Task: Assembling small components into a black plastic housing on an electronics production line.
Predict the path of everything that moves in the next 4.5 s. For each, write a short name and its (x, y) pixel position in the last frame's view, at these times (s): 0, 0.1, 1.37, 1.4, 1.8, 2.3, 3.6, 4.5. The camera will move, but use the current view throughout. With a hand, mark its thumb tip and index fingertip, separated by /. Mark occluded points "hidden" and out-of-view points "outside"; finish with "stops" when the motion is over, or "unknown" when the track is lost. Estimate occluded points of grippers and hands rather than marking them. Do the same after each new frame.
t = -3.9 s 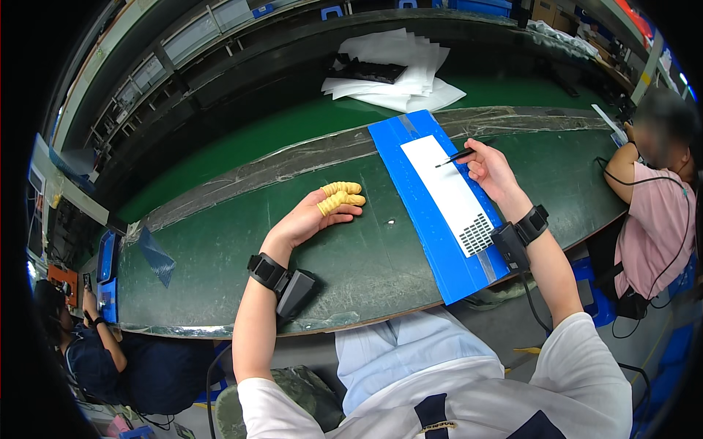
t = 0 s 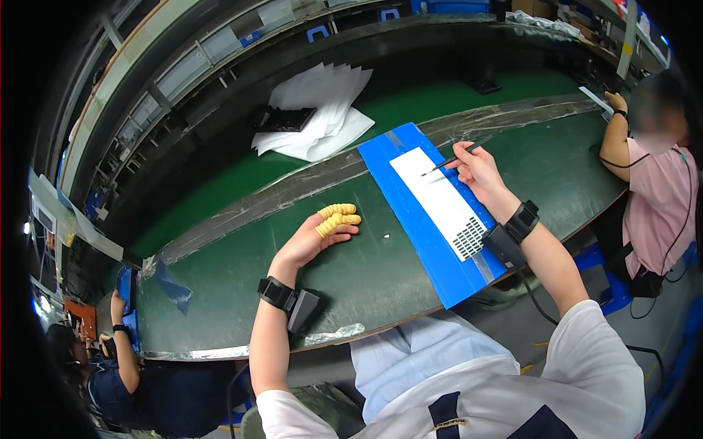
black tweezers: (456, 157) (455, 157) (521, 127) (519, 127) (525, 125) (520, 123) (413, 180) (413, 182)
black plastic housing: (481, 82) (481, 82) (481, 82) (481, 82) (432, 82) (402, 199) (382, 216) (382, 219)
right hand: (459, 143)/(457, 146) (456, 145)/(455, 147) (513, 120)/(512, 121) (512, 120)/(511, 120) (518, 115)/(517, 117) (521, 113)/(519, 116) (404, 181)/(402, 178) (403, 182)/(402, 178)

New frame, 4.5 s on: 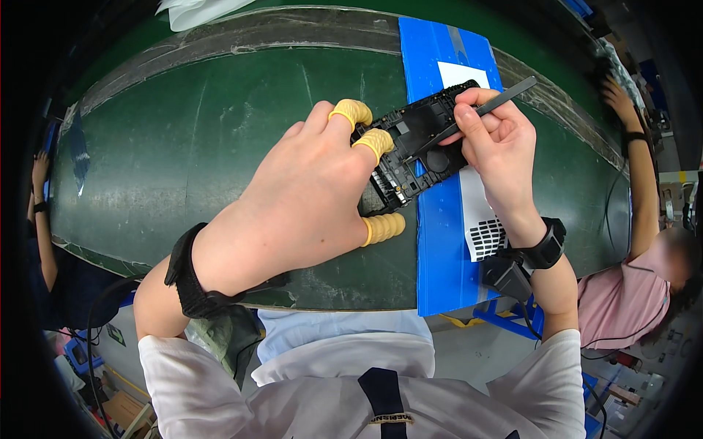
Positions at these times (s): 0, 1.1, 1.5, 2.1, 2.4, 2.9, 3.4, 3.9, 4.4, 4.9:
black tweezers: (472, 119) (510, 108) (521, 96) (512, 97) (511, 107) (516, 110) (523, 109) (529, 109) (550, 195) (548, 195)
black plastic housing: (406, 156) (405, 162) (123, 170) (161, 148) outside outside stops
black plastic housing: outside outside outside outside outside (146, 1) (111, 36) (263, 155) (334, 158) (334, 158)
left hand: (378, 212)/(381, 142) (339, 270)/(296, 119) unknown
right hand: (458, 108)/(456, 100) (519, 95)/(509, 95) (536, 87)/(523, 87) (523, 85)/(512, 86) (526, 98)/(517, 100) (530, 100)/(522, 101) (537, 99)/(524, 100) (534, 96)/(524, 97) (557, 183)/(550, 181) (553, 184)/(548, 182)

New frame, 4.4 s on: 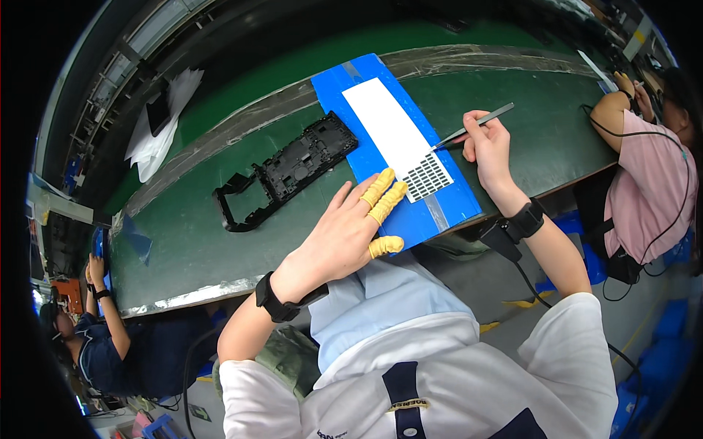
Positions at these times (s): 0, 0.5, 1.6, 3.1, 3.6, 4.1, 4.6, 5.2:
black tweezers: (472, 127) (473, 129) (328, 144) (323, 154) (325, 149) (335, 134) (355, 114) (362, 116)
black plastic housing: (288, 172) (288, 172) (291, 195) (288, 198) (290, 195) (295, 191) (212, 214) (123, 276)
left hand: (404, 245)/(400, 186) (414, 257)/(413, 198) (300, 225)/(270, 191) (303, 227)/(271, 190) (302, 227)/(282, 192) (305, 231)/(291, 197) (224, 265)/(163, 249) (132, 278)/(125, 297)
right hand: (468, 114)/(466, 117) (468, 118)/(467, 119) (315, 145)/(316, 140) (314, 153)/(315, 148) (311, 152)/(313, 146) (328, 125)/(330, 126) (363, 96)/(358, 98) (367, 100)/(363, 105)

